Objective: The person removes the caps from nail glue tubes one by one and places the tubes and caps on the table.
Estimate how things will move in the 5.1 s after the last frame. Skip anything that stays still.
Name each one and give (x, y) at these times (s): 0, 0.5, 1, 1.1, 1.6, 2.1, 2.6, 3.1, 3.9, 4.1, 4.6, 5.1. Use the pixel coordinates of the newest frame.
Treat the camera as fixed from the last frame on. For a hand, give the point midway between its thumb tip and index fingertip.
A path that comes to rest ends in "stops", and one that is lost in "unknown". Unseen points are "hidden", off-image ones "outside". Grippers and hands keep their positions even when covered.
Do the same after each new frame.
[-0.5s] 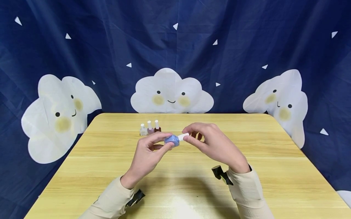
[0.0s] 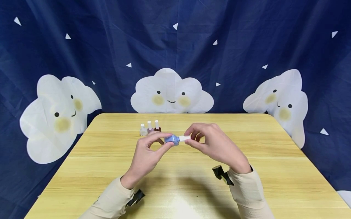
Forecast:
white cap with blue brush: (185, 138) (186, 136) (189, 134) stops
left hand: (172, 141) (171, 139) (169, 138) (169, 138) (168, 137) (166, 136) (167, 137) (168, 137) (170, 138) (169, 138) (167, 137) (166, 136)
right hand: (185, 141) (186, 139) (189, 137) (189, 137) (189, 136) (188, 135) (187, 133) (186, 134) (187, 133) (187, 134) stops

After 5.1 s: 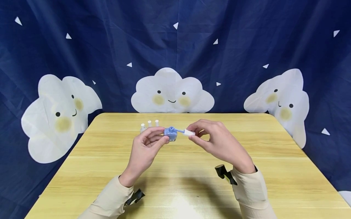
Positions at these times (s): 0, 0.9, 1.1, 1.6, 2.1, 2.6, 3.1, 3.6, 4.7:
blue nail polish bottle: (171, 134) (174, 137) (174, 136) (173, 135) (173, 136) (173, 136) (172, 134) (168, 127) (186, 125)
white cap with blue brush: (189, 133) (191, 128) (190, 129) (189, 133) (189, 131) (191, 127) (196, 120) (198, 118) (201, 121)
left hand: (166, 135) (169, 138) (169, 138) (168, 137) (168, 137) (169, 137) (167, 134) (164, 129) (184, 125)
right hand: (187, 136) (190, 131) (189, 133) (187, 134) (188, 133) (190, 129) (194, 121) (195, 120) (199, 123)

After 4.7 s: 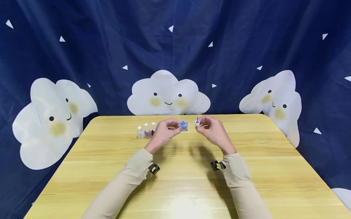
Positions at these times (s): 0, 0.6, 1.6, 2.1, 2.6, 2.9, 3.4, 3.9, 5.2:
blue nail polish bottle: (183, 127) (187, 133) (190, 137) stops
white cap with blue brush: (197, 122) (196, 132) (197, 138) stops
left hand: (181, 127) (184, 135) (188, 139) (188, 139) (185, 137) (178, 131) (161, 128) (154, 133) (152, 135)
right hand: (196, 125) (196, 134) (196, 140) (196, 140) (198, 139) (198, 139) (199, 130) (173, 121) (155, 126)

